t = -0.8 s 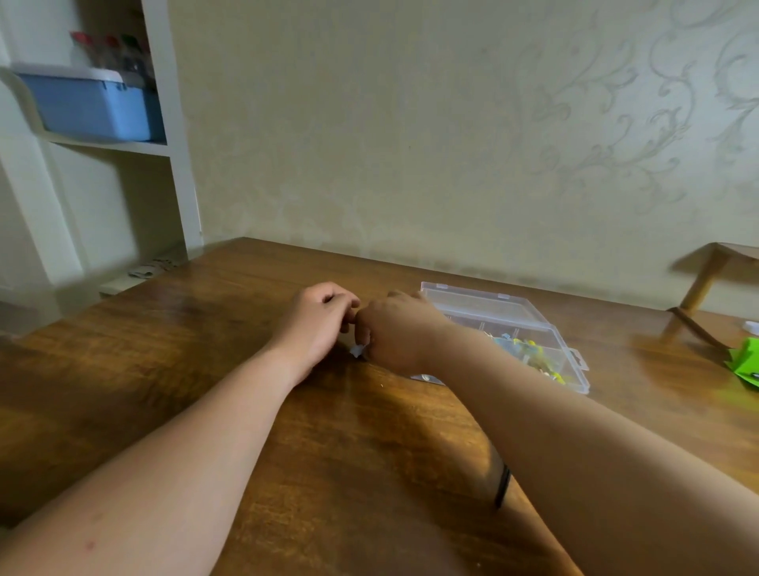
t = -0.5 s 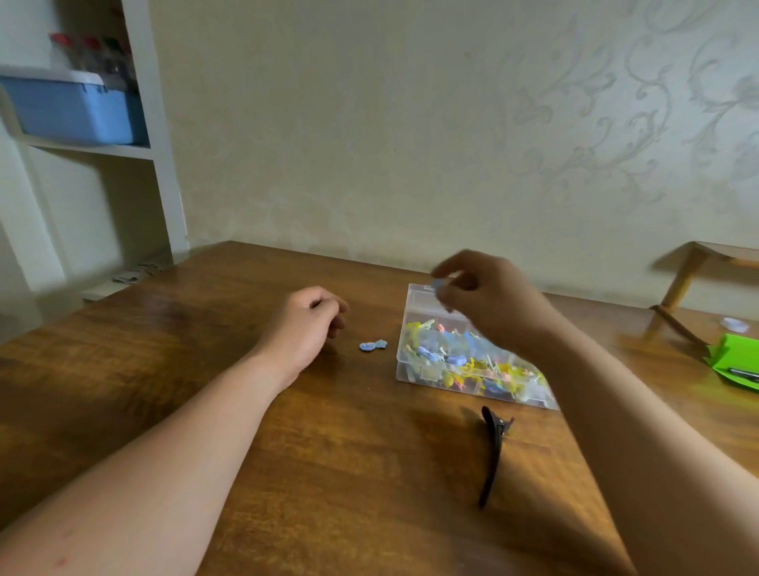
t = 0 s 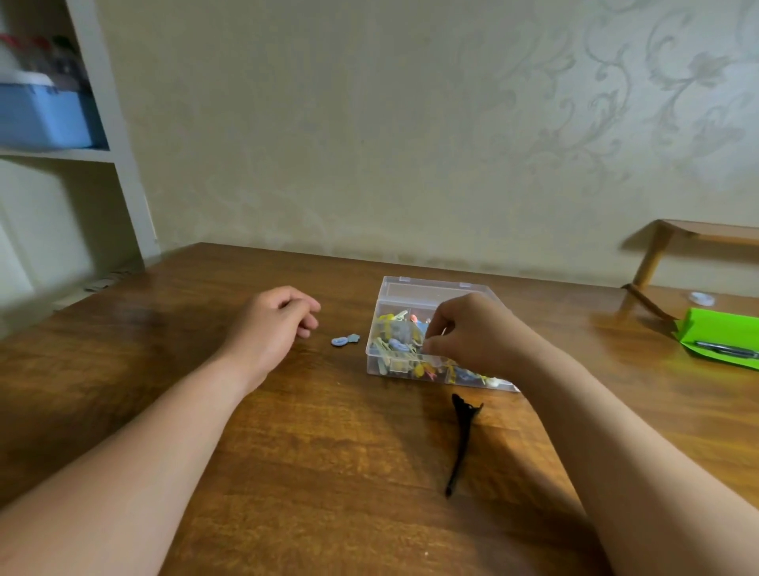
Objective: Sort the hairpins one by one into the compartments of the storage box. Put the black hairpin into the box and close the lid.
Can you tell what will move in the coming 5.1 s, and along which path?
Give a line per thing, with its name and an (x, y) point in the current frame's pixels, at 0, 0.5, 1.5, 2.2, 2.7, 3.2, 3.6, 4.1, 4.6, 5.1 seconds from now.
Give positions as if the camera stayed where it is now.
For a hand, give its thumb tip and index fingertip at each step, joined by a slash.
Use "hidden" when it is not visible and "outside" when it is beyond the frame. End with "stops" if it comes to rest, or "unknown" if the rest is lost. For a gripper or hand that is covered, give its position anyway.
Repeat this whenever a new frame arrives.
small light blue hairpin: (345, 340) (345, 340) (320, 338) (324, 345) (445, 333) hidden hidden hidden hidden hidden
long black hair clip: (463, 439) (463, 439) (463, 439) (463, 439) (463, 439) (463, 439) (453, 410) (464, 300) (474, 322) (477, 348)
left hand: (301, 301)/(321, 310) (297, 300)/(316, 309) (299, 296)/(318, 304) (296, 296)/(315, 303) (302, 297)/(321, 308) (299, 301)/(318, 312) (299, 303)/(318, 313) (379, 304)/(391, 301) (446, 323)/(446, 331) (431, 307)/(432, 309)
right hand: (427, 345)/(429, 345) (334, 325)/(326, 326) (338, 338)/(343, 343) (341, 341)/(337, 341) (462, 341)/(451, 325) (480, 338)/(457, 334) (436, 416)/(422, 403) (483, 294)/(495, 287) (499, 324)/(506, 324) (512, 343)/(521, 348)

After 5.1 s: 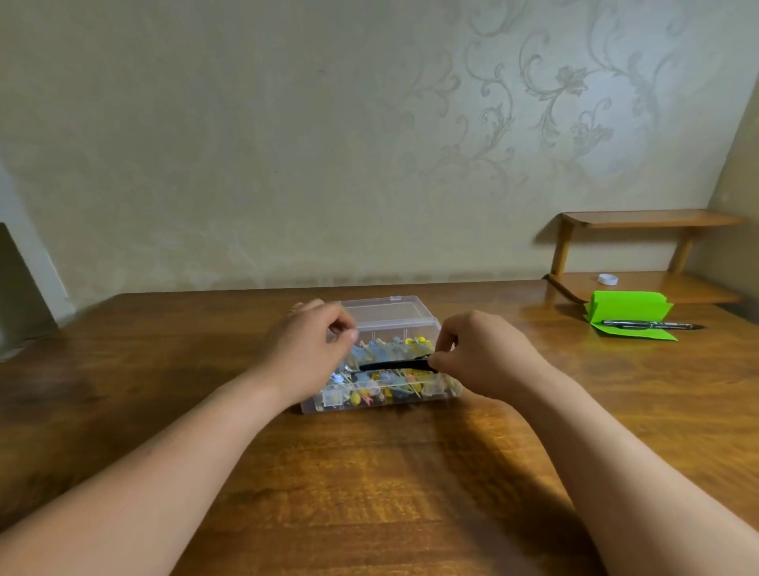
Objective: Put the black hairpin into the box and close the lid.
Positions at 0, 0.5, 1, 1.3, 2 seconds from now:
long black hair clip: (401, 365) (401, 368) (401, 368) (401, 368) (278, 345)
clear plastic storage box: (382, 363) (378, 361) (381, 367) (379, 366) (262, 341)
left hand: (353, 331)/(355, 332) (312, 329)/(318, 333) (301, 290)/(321, 304) (321, 351)/(334, 344) (229, 356)/(221, 320)
right hand: (434, 353)/(442, 357) (431, 317)/(432, 324) (455, 285)/(441, 303) (440, 337)/(438, 336) (288, 360)/(305, 317)

